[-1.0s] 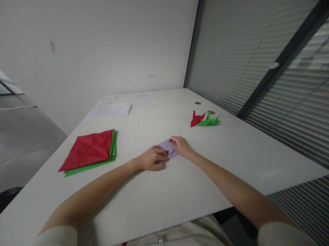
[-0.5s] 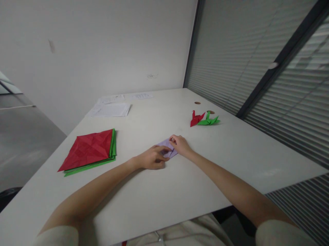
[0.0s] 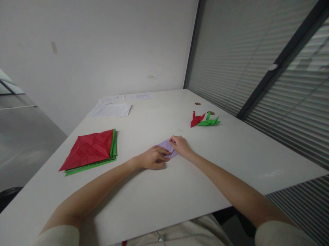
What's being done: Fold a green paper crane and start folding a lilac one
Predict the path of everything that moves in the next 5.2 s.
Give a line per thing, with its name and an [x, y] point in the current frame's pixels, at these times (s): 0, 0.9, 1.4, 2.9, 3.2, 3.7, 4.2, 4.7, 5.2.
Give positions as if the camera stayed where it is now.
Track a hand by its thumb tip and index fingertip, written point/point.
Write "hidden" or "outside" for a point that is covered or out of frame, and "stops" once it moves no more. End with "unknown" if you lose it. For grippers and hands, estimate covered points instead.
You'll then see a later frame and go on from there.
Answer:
left hand: [164, 165]/[170, 163] [163, 163]/[172, 160] [164, 165]/[173, 156] [169, 168]/[174, 156] [168, 168]/[173, 156] [168, 168]/[173, 156] [168, 167]/[171, 157] [171, 163]/[168, 153] [169, 164]/[169, 155]
right hand: [170, 142]/[170, 142] [170, 142]/[169, 142] [170, 143]/[169, 142] [172, 147]/[176, 142] [173, 146]/[178, 140] [173, 149]/[175, 140] [178, 139]/[176, 137] [174, 142]/[171, 140] [173, 144]/[173, 141]

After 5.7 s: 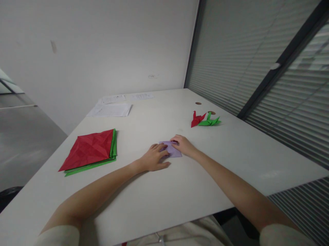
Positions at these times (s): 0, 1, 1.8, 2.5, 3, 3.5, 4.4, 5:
right hand: [172, 144]/[169, 144] [173, 147]/[166, 148] [172, 147]/[166, 148] [174, 148]/[167, 149] [175, 151]/[171, 153] [174, 151]/[170, 152] [173, 151]/[169, 149] [173, 152]/[169, 150]

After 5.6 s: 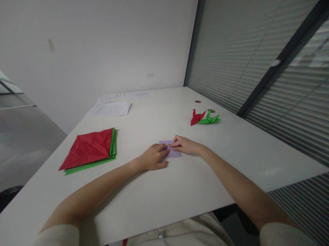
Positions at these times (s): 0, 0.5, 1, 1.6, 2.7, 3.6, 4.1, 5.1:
right hand: [172, 150]/[169, 148] [172, 149]/[169, 148] [173, 150]/[169, 149] [171, 147]/[163, 145] [170, 148]/[164, 145] [170, 147]/[164, 145] [170, 147]/[165, 146] [181, 146]/[180, 150]

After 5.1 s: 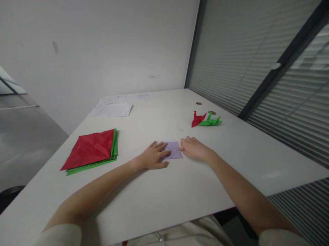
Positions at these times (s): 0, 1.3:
left hand: [167, 165]/[171, 153] [162, 152]/[166, 150]
right hand: [182, 148]/[181, 151] [171, 153]/[168, 148]

